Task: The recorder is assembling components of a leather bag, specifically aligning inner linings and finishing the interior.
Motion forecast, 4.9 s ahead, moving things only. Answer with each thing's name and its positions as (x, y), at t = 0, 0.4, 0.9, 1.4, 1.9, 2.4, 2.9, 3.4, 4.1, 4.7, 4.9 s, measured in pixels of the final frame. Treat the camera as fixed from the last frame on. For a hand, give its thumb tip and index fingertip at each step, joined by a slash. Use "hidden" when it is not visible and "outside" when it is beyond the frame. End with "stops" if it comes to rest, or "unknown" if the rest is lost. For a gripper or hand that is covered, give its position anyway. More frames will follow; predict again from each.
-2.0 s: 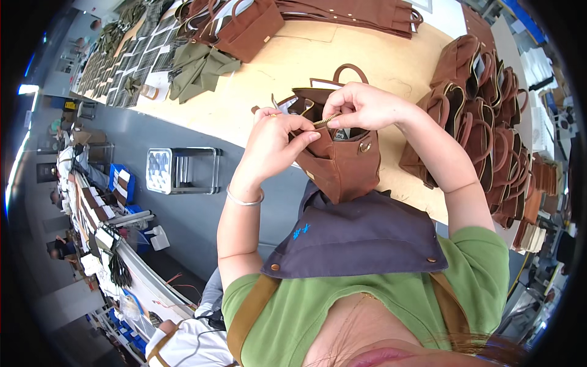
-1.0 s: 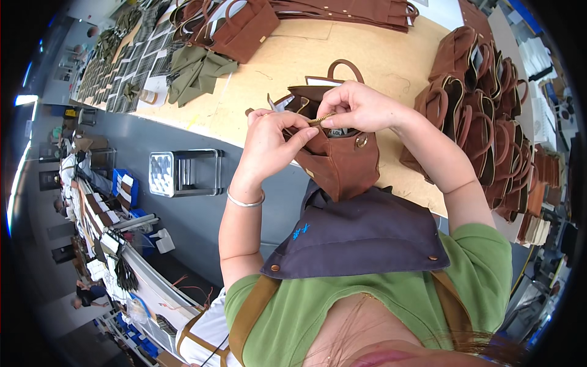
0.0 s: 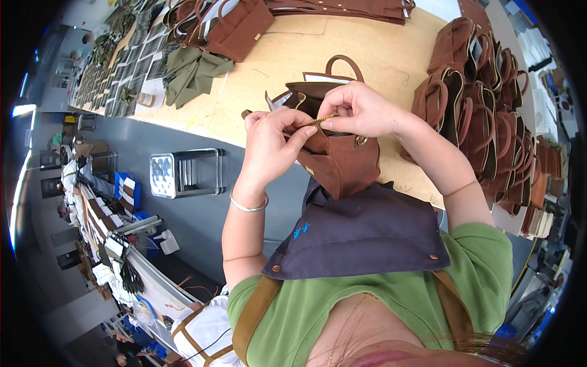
brown leather handbag with zippered lining: (336, 142) (333, 134) (334, 135) (334, 135) (333, 135) (333, 137) (331, 141) (332, 142) (322, 143) (326, 103) (332, 103)
left hand: (311, 128)/(305, 127) (305, 131)/(301, 129) (306, 137)/(302, 132) (306, 139)/(302, 135) (307, 136)/(304, 132) (305, 137)/(302, 133) (300, 136)/(296, 122) (320, 151)/(317, 146) (308, 144)/(307, 140) (313, 153)/(317, 141) (312, 153)/(314, 143)
right hand: (326, 130)/(324, 123) (321, 147)/(330, 137) (318, 148)/(325, 142) (315, 146)/(320, 141) (312, 145)/(317, 141) (337, 154)/(336, 130) (343, 152)/(341, 136) (334, 130)/(331, 130) (335, 135)/(332, 135) (356, 134)/(354, 132) (352, 144)/(352, 134)

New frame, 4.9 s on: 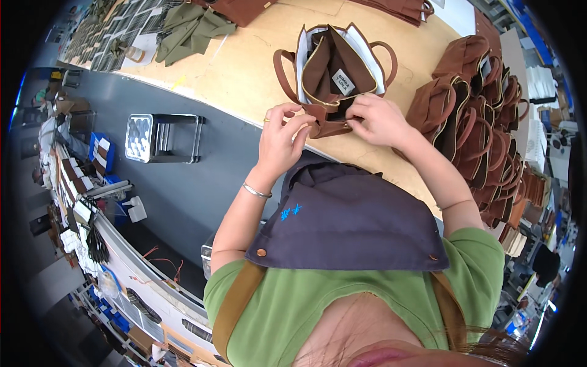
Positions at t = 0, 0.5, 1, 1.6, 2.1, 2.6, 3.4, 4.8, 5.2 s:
brown leather handbag with zippered lining: (337, 81) (339, 80) (333, 79) (322, 95) (313, 104) (326, 83) (330, 83) (331, 90) (331, 111)
left hand: (306, 129)/(311, 118) (306, 125)/(306, 113) (293, 113)/(288, 100) (256, 88)/(268, 69) (265, 85)/(281, 59) (269, 85)/(270, 81) (314, 125)/(329, 120) (338, 124)/(342, 114) (344, 122)/(342, 116)
right hand: (349, 127)/(350, 117) (334, 128)/(338, 123) (350, 112)/(356, 101) (319, 122)/(318, 101) (318, 125)/(306, 119) (399, 82)/(382, 76) (352, 96)/(348, 93) (347, 106)/(348, 107) (347, 97)/(343, 98)

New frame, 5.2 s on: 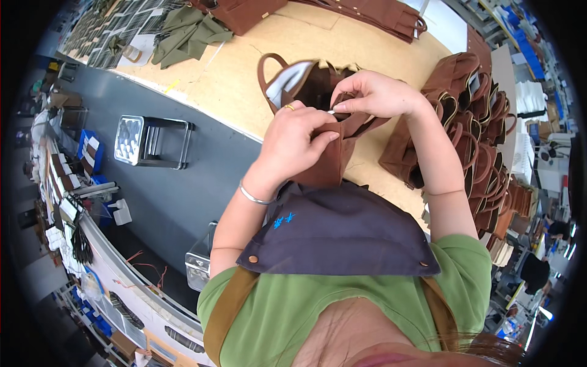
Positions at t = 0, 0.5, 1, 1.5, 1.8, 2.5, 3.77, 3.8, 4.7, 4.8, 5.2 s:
left hand: (333, 135)/(332, 129) (327, 132)/(322, 126) (325, 129)/(318, 127) (328, 127)/(319, 127) (328, 128)/(320, 127) (329, 129)/(320, 128) (322, 126)/(315, 122) (322, 125)/(315, 120) (319, 114)/(313, 118) stops
right hand: (338, 110)/(334, 111) (339, 115)/(332, 113) (348, 116)/(335, 118) (349, 116)/(337, 119) (350, 116)/(339, 119) (342, 125)/(338, 121) (336, 126)/(335, 123) (335, 124)/(333, 120) (329, 108)/(320, 107) stops

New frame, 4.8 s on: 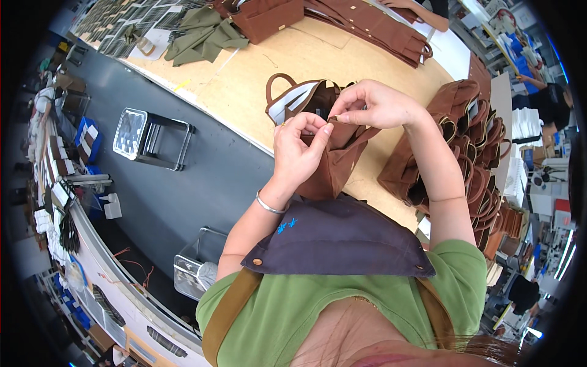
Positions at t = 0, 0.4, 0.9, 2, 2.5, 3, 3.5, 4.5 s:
brown leather handbag with zippered lining: (324, 136) (324, 135) (324, 136) (321, 137) (316, 122) (317, 120) (318, 121) (337, 147)
left hand: (329, 127)/(323, 130) (331, 127)/(325, 130) (335, 132)/(327, 133) (274, 130)/(283, 118) (313, 162)/(314, 152) (314, 147)/(319, 137) (310, 166)/(319, 164) (319, 139)/(312, 127)
right hand: (340, 121)/(332, 120) (341, 124)/(336, 121) (339, 129)/(338, 122) (332, 140)/(333, 128) (364, 139)/(361, 138) (341, 155)/(342, 139) (334, 151)/(334, 148) (340, 137)/(338, 135)

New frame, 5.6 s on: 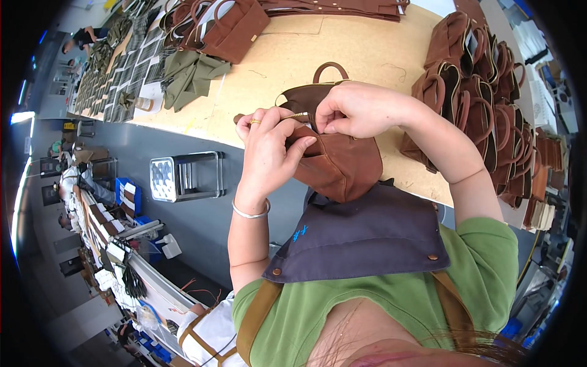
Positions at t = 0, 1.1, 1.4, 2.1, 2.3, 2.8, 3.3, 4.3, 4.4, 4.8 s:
left hand: (311, 141)/(299, 132) (306, 132)/(301, 126) (310, 126)/(301, 125) (311, 124)/(304, 124) (311, 122)/(303, 123) (311, 124)/(305, 117) (310, 130)/(308, 127) (314, 143)/(309, 140) (302, 140)/(297, 137) (314, 150)/(307, 140)
right hand: (332, 129)/(327, 130) (328, 129)/(326, 125) (327, 122)/(322, 121) (325, 121)/(320, 120) (326, 121)/(321, 120) (324, 122)/(325, 123) (326, 142)/(334, 134) (352, 155)/(350, 120) (350, 157)/(349, 123) (348, 137)/(347, 130)

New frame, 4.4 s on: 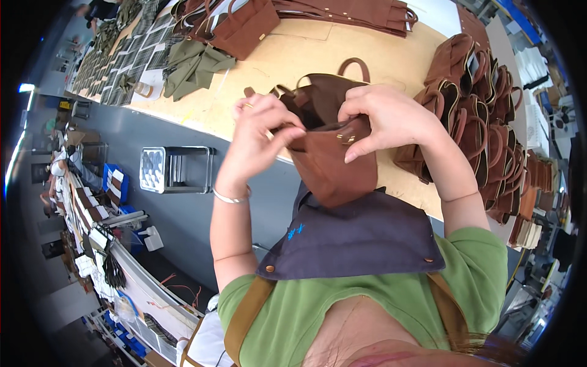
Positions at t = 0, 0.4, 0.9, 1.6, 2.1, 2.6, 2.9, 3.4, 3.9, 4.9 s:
brown leather handbag with zippered lining: (331, 139) (329, 144) (331, 143) (329, 144) (330, 145) (327, 121) (326, 122) (367, 116) (393, 122) (394, 130)
left hand: (304, 139)/(300, 136) (314, 151)/(309, 140) (321, 149)/(319, 144) (313, 139)/(310, 139) (309, 144)/(308, 138) (328, 171)/(327, 162) (302, 171)/(286, 150) (360, 148)/(360, 127) (369, 144)/(367, 119) (286, 137)/(274, 129)
right hand: (349, 161)/(351, 128) (349, 141)/(348, 134) (340, 127)/(340, 128) (340, 130)/(339, 130) (339, 130)/(339, 128) (354, 168)/(356, 160) (365, 132)/(372, 111) (374, 120)/(373, 101) (419, 137)/(434, 117) (239, 38)/(235, 31)

